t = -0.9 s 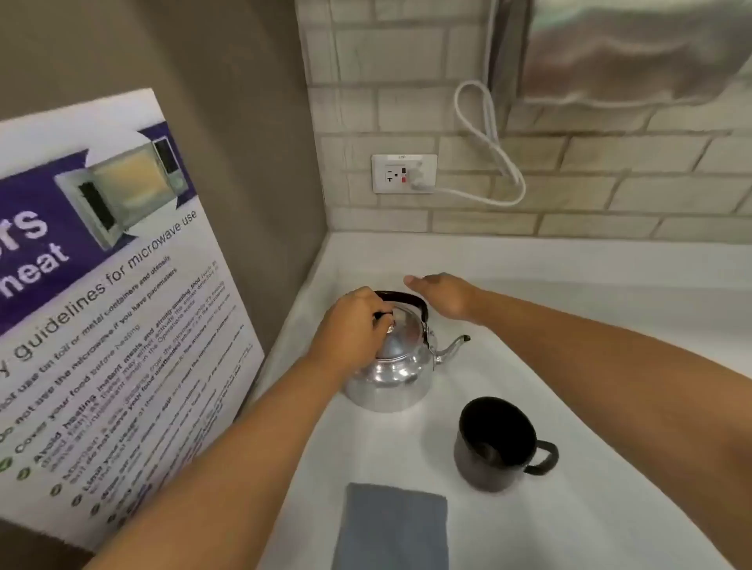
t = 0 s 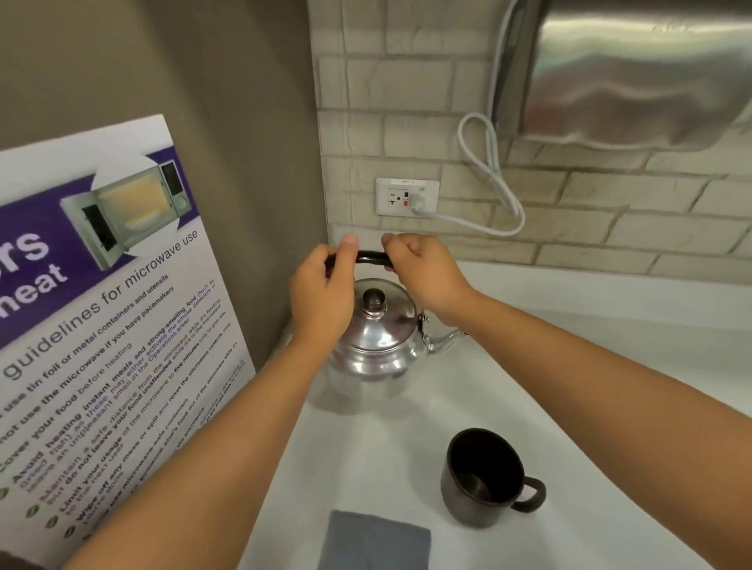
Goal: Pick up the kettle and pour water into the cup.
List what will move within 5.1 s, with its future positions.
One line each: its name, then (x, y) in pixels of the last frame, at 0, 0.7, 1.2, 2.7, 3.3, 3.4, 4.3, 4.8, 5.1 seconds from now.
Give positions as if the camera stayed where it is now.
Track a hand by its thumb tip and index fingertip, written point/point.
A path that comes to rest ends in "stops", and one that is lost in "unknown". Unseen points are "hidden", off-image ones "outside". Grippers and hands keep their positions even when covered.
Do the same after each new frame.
silver kettle with black handle: (374, 341) (360, 439) (361, 460) (337, 393) (344, 393) (342, 400) (370, 437) (375, 376) (379, 370)
left hand: (350, 236)/(352, 273) (334, 283)/(317, 329) (381, 305)/(360, 349) (456, 264)/(427, 291) (463, 270)/(434, 298) (457, 274)/(429, 303) (345, 282)/(322, 313) (353, 278)/(340, 301) (356, 288)/(349, 309)
right hand: (385, 231)/(393, 269) (537, 436)/(528, 477) (526, 435)/(532, 486) (527, 436)/(534, 487) (528, 437)/(536, 489) (528, 437)/(536, 489) (524, 433)/(527, 478) (451, 275)/(449, 302) (395, 289)/(402, 300)

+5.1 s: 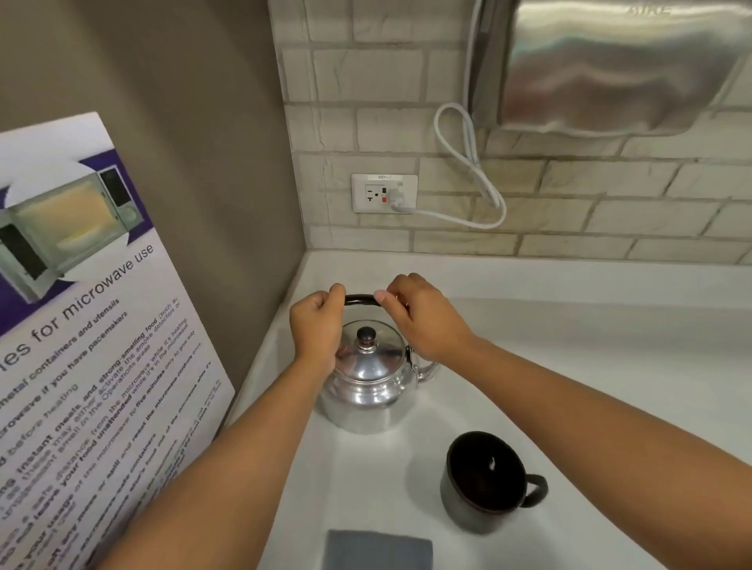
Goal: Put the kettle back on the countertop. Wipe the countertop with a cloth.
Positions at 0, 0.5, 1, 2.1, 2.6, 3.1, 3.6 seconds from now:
gray folded cloth: (378, 552) (378, 552) (378, 552) (357, 507) (344, 445) outside (592, 530)
left hand: (339, 292)/(332, 315) (346, 279)/(331, 314) (359, 298)/(333, 328) outside/(367, 510) (378, 499)/(362, 449) outside (426, 553)/(420, 512)
right hand: (380, 291)/(387, 302) (378, 289)/(394, 308) (378, 304)/(409, 324) outside/(565, 546) outside/(558, 541) outside/(572, 543) outside/(591, 522)

